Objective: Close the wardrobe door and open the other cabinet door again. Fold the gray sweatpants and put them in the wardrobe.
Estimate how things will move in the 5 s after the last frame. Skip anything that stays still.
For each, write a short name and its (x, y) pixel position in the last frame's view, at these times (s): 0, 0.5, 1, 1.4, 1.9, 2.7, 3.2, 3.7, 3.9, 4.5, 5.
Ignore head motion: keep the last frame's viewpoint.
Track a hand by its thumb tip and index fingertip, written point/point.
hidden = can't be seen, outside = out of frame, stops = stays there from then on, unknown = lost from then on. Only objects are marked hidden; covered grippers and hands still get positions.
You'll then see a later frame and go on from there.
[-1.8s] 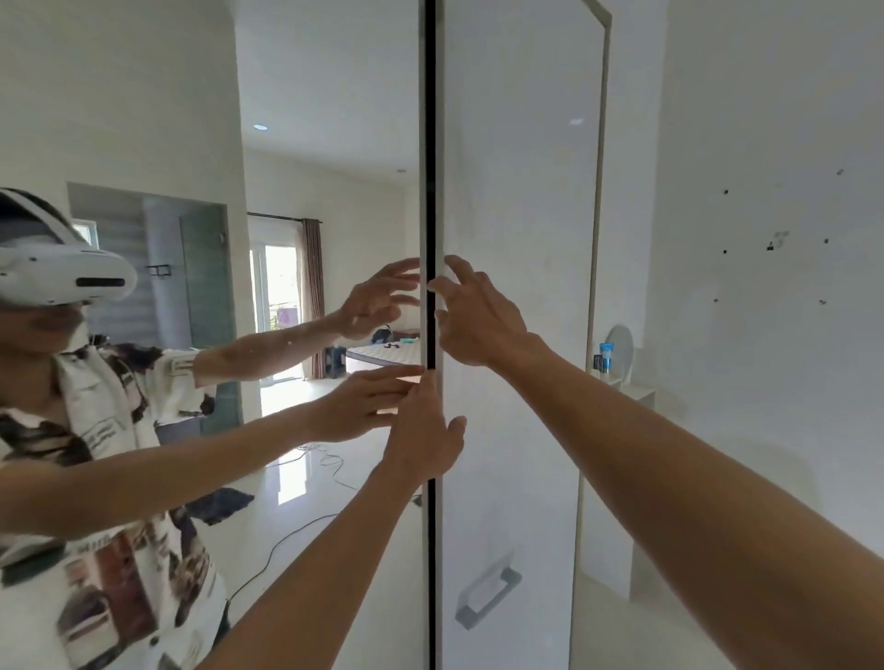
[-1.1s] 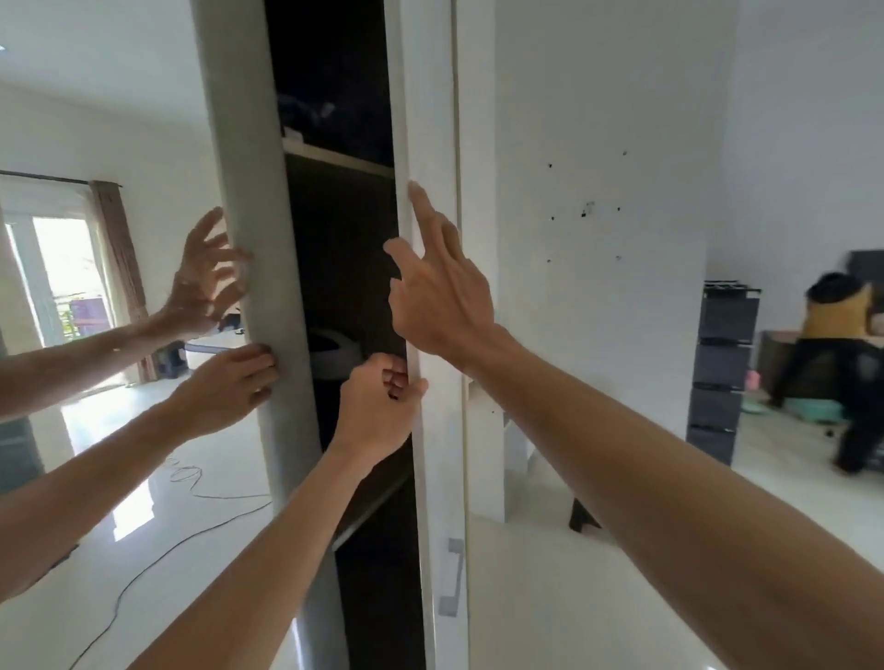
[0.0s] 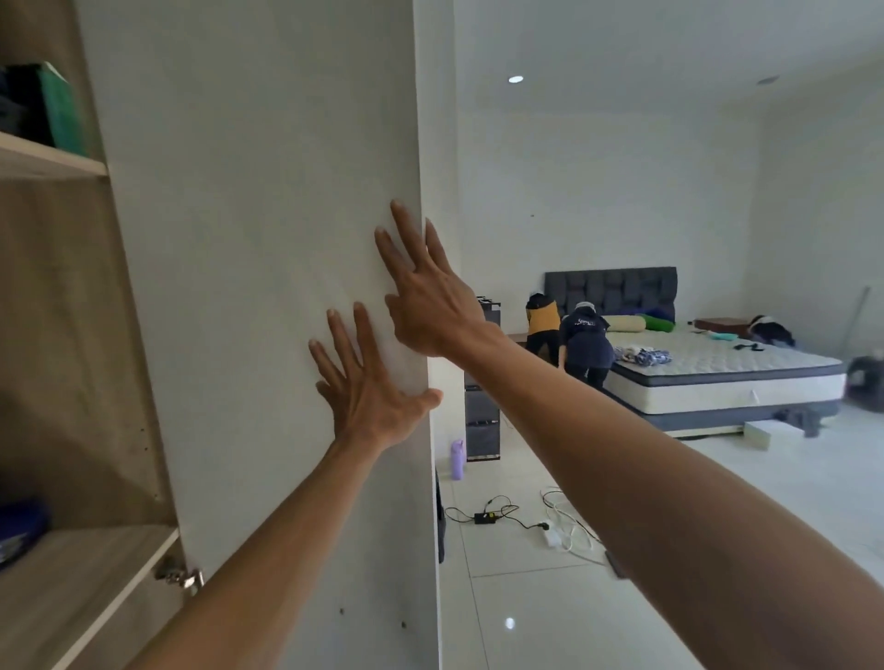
white wardrobe door: (283, 345) (294, 340) (292, 332) (285, 321) (301, 330) (425, 368) (425, 368) hidden hidden hidden hidden
left hand: (445, 388)/(353, 308) (453, 369)/(373, 302) (449, 360)/(380, 300) (442, 357)/(384, 300) (433, 338)/(388, 306) (430, 373)/(396, 364) (722, 564)/(725, 591) outside outside outside unknown
right hand: (390, 295)/(386, 222) (399, 299)/(399, 234) (404, 300)/(402, 242) (410, 295)/(402, 245) (403, 273)/(394, 239) (403, 310)/(381, 294) (635, 463)/(620, 474) outside outside outside unknown

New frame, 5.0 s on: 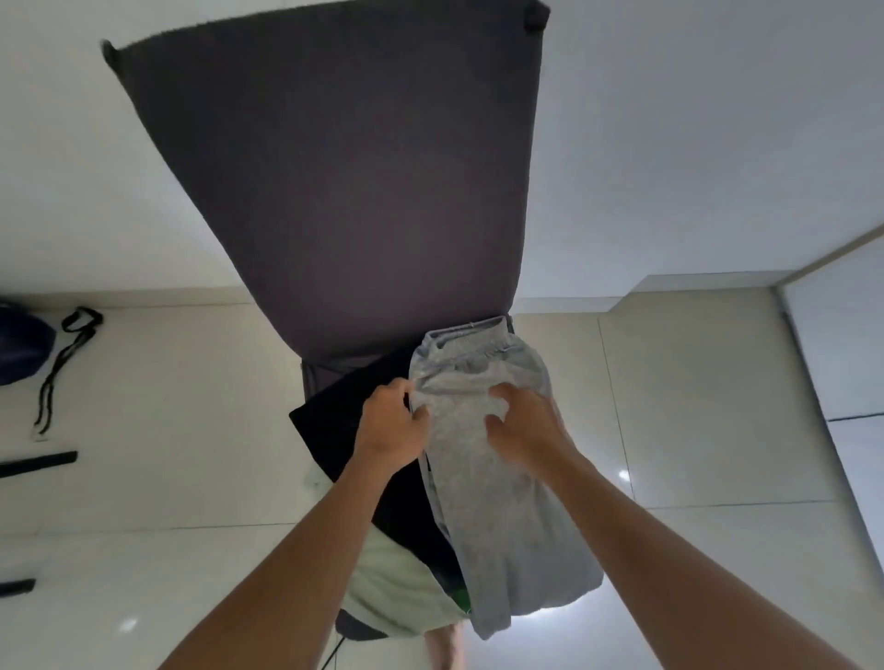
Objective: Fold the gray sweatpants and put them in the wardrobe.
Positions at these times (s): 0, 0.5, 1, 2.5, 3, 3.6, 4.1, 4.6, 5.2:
gray sweatpants: (500, 497) (494, 485) (522, 542) hidden hidden hidden hidden hidden hidden
left hand: (427, 406)/(412, 383) (446, 364)/(430, 359) (505, 428)/(540, 448) unknown
right hand: (489, 416)/(491, 385) (476, 384)/(466, 384) (536, 473)/(531, 479) unknown

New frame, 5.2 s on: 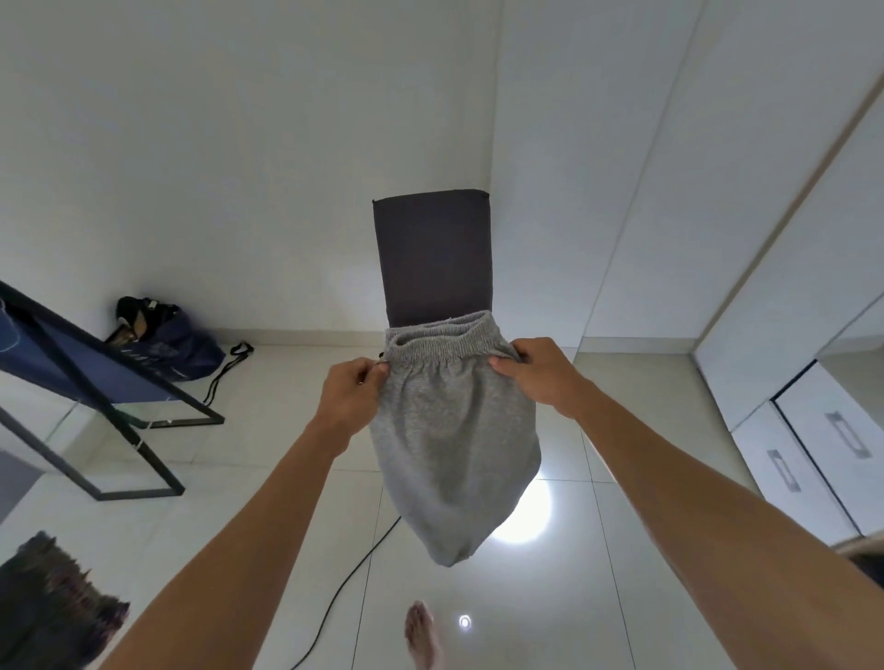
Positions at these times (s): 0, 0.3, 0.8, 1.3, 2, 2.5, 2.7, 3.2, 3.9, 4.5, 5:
gray sweatpants: (453, 442) (452, 391) (449, 360) (454, 389) (457, 399) (457, 413) (458, 425) (456, 472) (453, 504) (450, 413) (456, 376)
left hand: (382, 366)/(382, 391) (404, 343)/(399, 354) (417, 315)/(415, 322) (421, 330)/(419, 343) (433, 416)/(425, 432) (445, 473)/(437, 477) (443, 490)/(438, 495) (449, 554)/(441, 555) (459, 614)/(455, 602) (452, 476)/(441, 454) (438, 364)/(433, 373)
right hand: (488, 360)/(501, 374) (479, 340)/(496, 353) (466, 309)/(469, 318) (468, 330)/(470, 339) (489, 418)/(495, 424) (474, 476)/(479, 469) (472, 500)/(477, 494) (473, 556)/(476, 550) (470, 607)/(478, 594) (470, 506)/(469, 459) (464, 358)/(479, 367)

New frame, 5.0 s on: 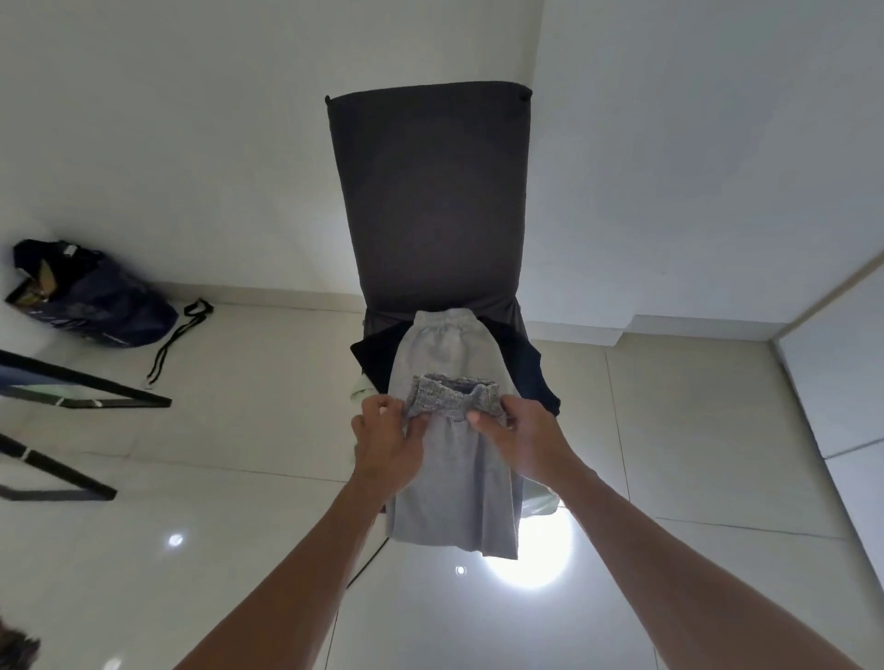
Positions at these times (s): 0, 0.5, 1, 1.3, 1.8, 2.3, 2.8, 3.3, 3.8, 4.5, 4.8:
gray sweatpants: (453, 442) (451, 387) (449, 398) (446, 390) (454, 406) (453, 416) (453, 432) (447, 380) (448, 344) (450, 351) (447, 339)
left hand: (422, 412)/(414, 426) (423, 314)/(417, 331) (425, 327)/(416, 342) (420, 359)/(398, 367) (406, 494)/(395, 495) (404, 502)/(391, 517) (396, 525)/(375, 519) (395, 436)/(388, 417) (396, 287)/(396, 303) (394, 294)/(395, 313) (414, 298)/(412, 294)
right hand: (470, 411)/(498, 434) (465, 315)/(475, 336) (461, 326)/(467, 329) (463, 358)/(481, 358) (506, 498)/(513, 493) (514, 505)/(513, 513) (518, 514)/(532, 512) (506, 437)/(506, 416) (491, 290)/(498, 302) (502, 297)/(502, 316) (476, 304)/(486, 296)

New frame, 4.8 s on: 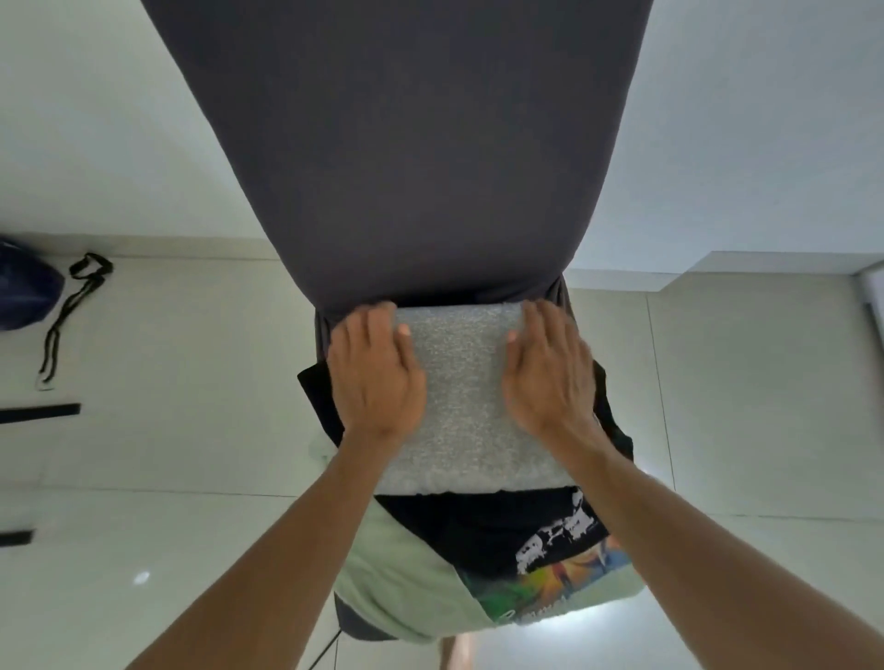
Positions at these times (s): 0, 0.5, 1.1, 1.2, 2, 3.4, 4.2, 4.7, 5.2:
gray sweatpants: (464, 401) (468, 413) (470, 424) (470, 421) (470, 392) hidden hidden hidden hidden
left hand: (396, 326)/(390, 311) (418, 428)/(389, 385) (389, 445)/(373, 474) (388, 448)/(371, 457) (416, 370)/(402, 392) unknown
right hand: (516, 329)/(528, 300) (496, 422)/(516, 372) (574, 464)/(587, 457) (570, 446)/(595, 446) (525, 346)/(521, 376) unknown

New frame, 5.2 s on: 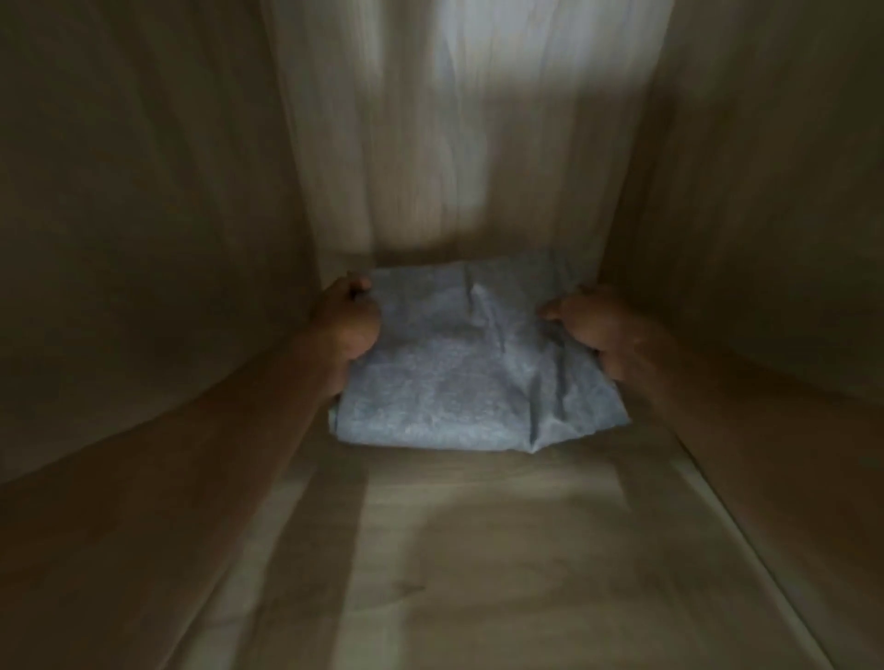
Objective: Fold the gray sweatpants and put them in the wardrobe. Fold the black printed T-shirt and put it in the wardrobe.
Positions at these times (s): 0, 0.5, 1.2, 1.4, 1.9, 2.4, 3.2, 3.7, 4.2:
gray sweatpants: (470, 356) (461, 344) (459, 345) (457, 342) (475, 367) (475, 367) (475, 367) hidden hidden
left hand: (372, 303)/(383, 288) (370, 292)/(377, 281) (440, 317)/(423, 295) (431, 321)/(414, 306) (407, 405)/(379, 374) outside/(265, 550) unknown
right hand: (533, 313)/(538, 308) (538, 300)/(551, 307) (476, 314)/(490, 294) (480, 318)/(493, 295) (482, 383)/(496, 345) (472, 519)/(506, 399) unknown

